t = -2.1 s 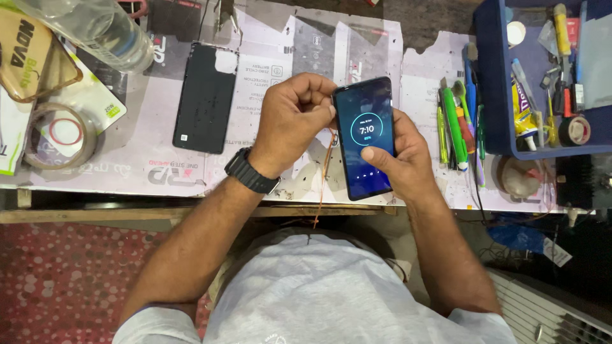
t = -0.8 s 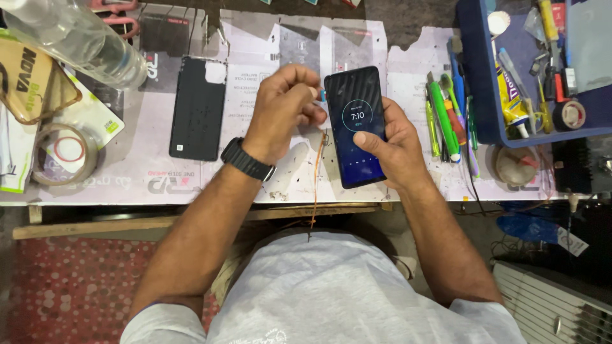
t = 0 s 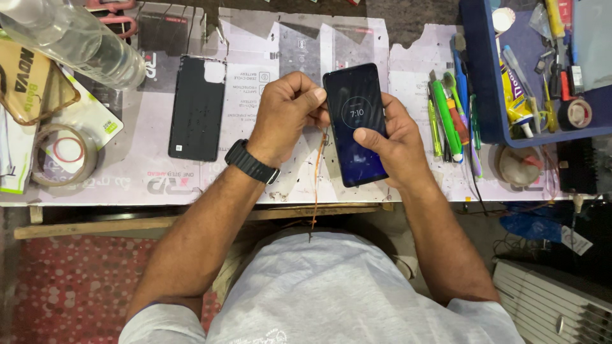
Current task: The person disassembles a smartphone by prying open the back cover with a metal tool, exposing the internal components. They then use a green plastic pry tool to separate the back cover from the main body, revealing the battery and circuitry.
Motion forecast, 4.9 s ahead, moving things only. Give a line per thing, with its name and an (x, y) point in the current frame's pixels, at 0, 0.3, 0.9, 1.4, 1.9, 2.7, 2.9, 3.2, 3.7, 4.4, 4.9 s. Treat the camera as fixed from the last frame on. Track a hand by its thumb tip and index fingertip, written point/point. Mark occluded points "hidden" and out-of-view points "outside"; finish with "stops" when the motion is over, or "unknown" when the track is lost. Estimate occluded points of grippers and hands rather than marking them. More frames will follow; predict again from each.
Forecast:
teal smartphone without back cover: (357, 125) (358, 124) (357, 125) (360, 125) (362, 126) (365, 120) (368, 120) (372, 116) (367, 106) (365, 108) (357, 108)
small blue and red SIM tray: (324, 95) (325, 95) (325, 95) (324, 95) (324, 95) (332, 85) (334, 85) (334, 80) (203, 98) hidden hidden
left hand: (321, 90)/(320, 99) (321, 88)/(320, 99) (321, 91)/(316, 99) (318, 89)/(315, 98) (318, 83)/(318, 92) (330, 83)/(331, 88) (329, 82)/(332, 86) (333, 74)/(333, 82) (202, 93)/(205, 100) (178, 54)/(179, 56) (143, 116)/(144, 117)
right hand: (356, 132)/(364, 95) (359, 131)/(365, 94) (356, 133)/(363, 96) (359, 132)/(366, 95) (360, 132)/(367, 95) (365, 129)/(373, 88) (368, 127)/(374, 87) (372, 124)/(378, 84) (364, 112)/(371, 76) (362, 114)/(367, 76) (354, 115)/(358, 79)

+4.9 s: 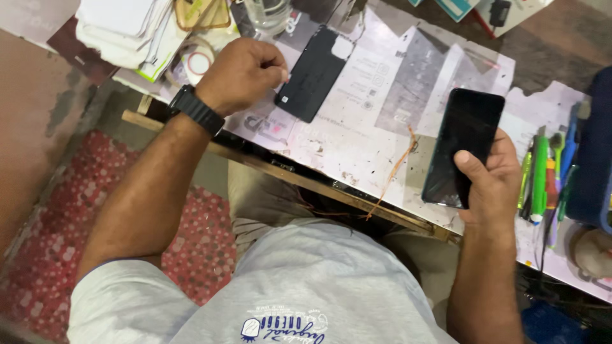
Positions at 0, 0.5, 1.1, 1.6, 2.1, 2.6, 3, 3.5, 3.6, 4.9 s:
teal smartphone without back cover: (463, 148) (462, 150) (475, 166) (470, 175) (508, 179) (510, 166) (510, 162) (497, 156) (489, 162) (482, 178)
left hand: (283, 75)/(282, 76) (269, 91)/(265, 87) (283, 91)/(273, 83) (289, 77)/(286, 75) (502, 146)/(541, 99) (503, 142)/(524, 96) (502, 137)/(515, 96) (492, 132)/(505, 99) (483, 132)/(501, 103) (472, 142)/(488, 122)
right hand: (459, 153)/(475, 125) (457, 153)/(474, 126) (473, 168)/(490, 140) (478, 172)/(482, 147) (558, 193)/(483, 145) (556, 181)/(470, 140) (563, 167)/(465, 151) (540, 165)/(455, 142) (518, 171)/(455, 135) (488, 194)/(461, 131)

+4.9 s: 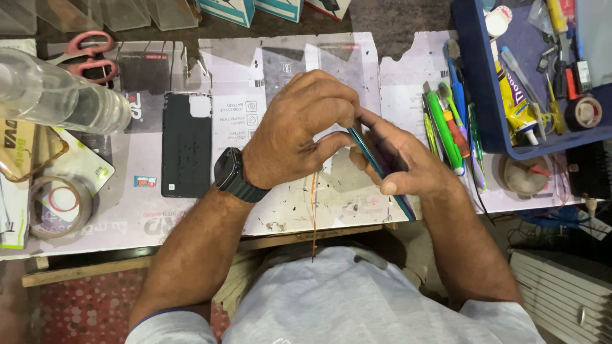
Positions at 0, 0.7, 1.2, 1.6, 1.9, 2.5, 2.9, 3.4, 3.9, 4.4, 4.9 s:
teal smartphone without back cover: (380, 168) (377, 169) (387, 172) (383, 167) (372, 166) (370, 167) (371, 168) (368, 170) stops
left hand: (351, 139)/(348, 121) (347, 149)/(343, 120) (356, 144)/(351, 114) (350, 141)/(348, 109) (342, 143)/(334, 115) (341, 142)/(331, 117) (343, 146)/(334, 119) (342, 147)/(337, 122) (341, 145)/(337, 123) (338, 137)/(345, 127) (356, 159)/(346, 134)
right hand: (389, 188)/(348, 113) (389, 182)/(337, 129) (401, 179)/(340, 132) (394, 179)/(334, 131) (381, 175)/(333, 133) (374, 170)/(331, 126) (375, 174)/(331, 128) (373, 174)/(332, 129) (374, 175)/(332, 128) (367, 172)/(334, 126) (365, 176)/(334, 124)

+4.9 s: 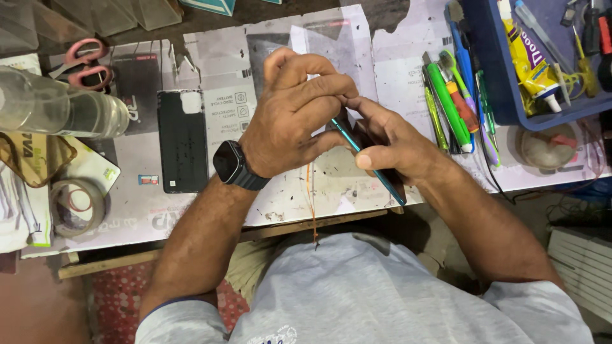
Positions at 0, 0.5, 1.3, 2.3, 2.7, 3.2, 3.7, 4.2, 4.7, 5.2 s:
teal smartphone without back cover: (367, 156) (371, 159) (391, 151) (392, 148) (379, 146) (378, 149) (390, 149) (387, 144) (394, 141) (393, 139)
left hand: (352, 141)/(337, 115) (363, 152)/(338, 122) (362, 140)/(367, 117) (354, 121)/(336, 97) (342, 128)/(327, 110) (342, 128)/(324, 109) (345, 126)/(338, 102) (344, 119)/(335, 93) (354, 112)/(344, 85) (356, 113)/(345, 86)
right hand: (361, 160)/(333, 104) (360, 161)/(330, 100) (377, 153)/(342, 87) (403, 158)/(348, 93) (381, 169)/(351, 90) (382, 161)/(348, 91) (389, 161)/(344, 93) (392, 150)/(341, 99) (400, 142)/(347, 104) (402, 140)/(347, 99)

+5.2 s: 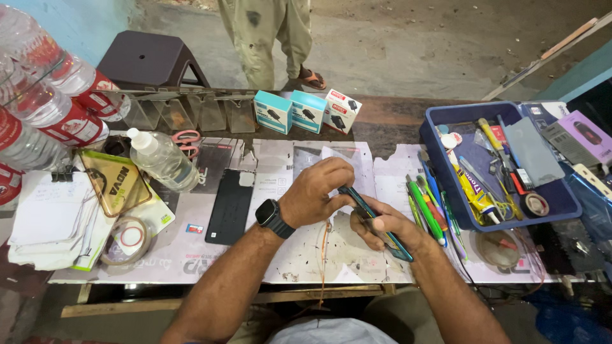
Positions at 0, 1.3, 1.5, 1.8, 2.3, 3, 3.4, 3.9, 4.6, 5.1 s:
teal smartphone without back cover: (376, 224) (377, 213) (368, 212) (358, 212) (343, 202) (362, 207) (361, 215) (347, 205) (342, 200) (337, 197)
left hand: (353, 204)/(348, 186) (357, 193)/(353, 169) (355, 197)/(346, 171) (345, 193)/(335, 160) (218, 328)/(220, 323) (243, 314)/(221, 292) (271, 292)/(257, 264) (334, 192)/(329, 165) (320, 188)/(328, 174) (311, 189)/(321, 174)
right hand: (382, 221)/(344, 201) (382, 214)/(345, 195) (375, 221)/(344, 183) (364, 218)/(336, 194) (360, 204)/(321, 195) (373, 207)/(340, 204) (370, 217)/(338, 204) (347, 219)/(332, 171) (338, 230)/(346, 167) (332, 230)/(347, 166)

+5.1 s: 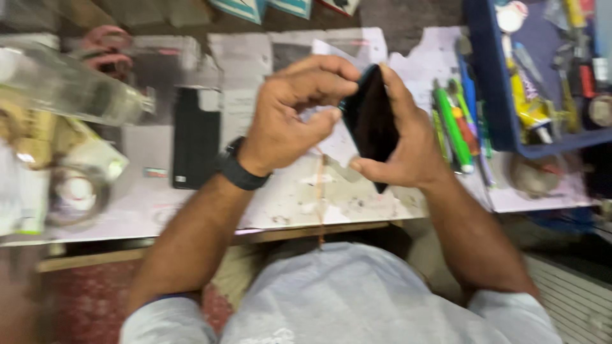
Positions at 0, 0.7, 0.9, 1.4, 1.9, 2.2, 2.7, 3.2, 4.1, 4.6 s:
teal smartphone without back cover: (371, 124) (366, 128) (367, 128) (370, 130) (373, 129) (372, 131) (368, 137) (385, 133) (382, 131) (388, 130)
left hand: (332, 114)/(350, 91) (330, 111)/(344, 94) (330, 111)/(345, 94) (336, 115)/(348, 95) (337, 111)/(355, 94) (338, 113)/(355, 98) (332, 112)/(347, 101) (342, 111)/(359, 101) (350, 109)/(366, 97) (351, 112)/(368, 100)
right hand: (357, 165)/(389, 70) (352, 161)/(383, 65) (354, 161)/(382, 67) (357, 163)/(385, 67) (358, 161)/(386, 68) (359, 163)/(385, 71) (354, 166)/(380, 73) (365, 165)/(401, 72) (370, 161)/(402, 70) (370, 164)/(406, 73)

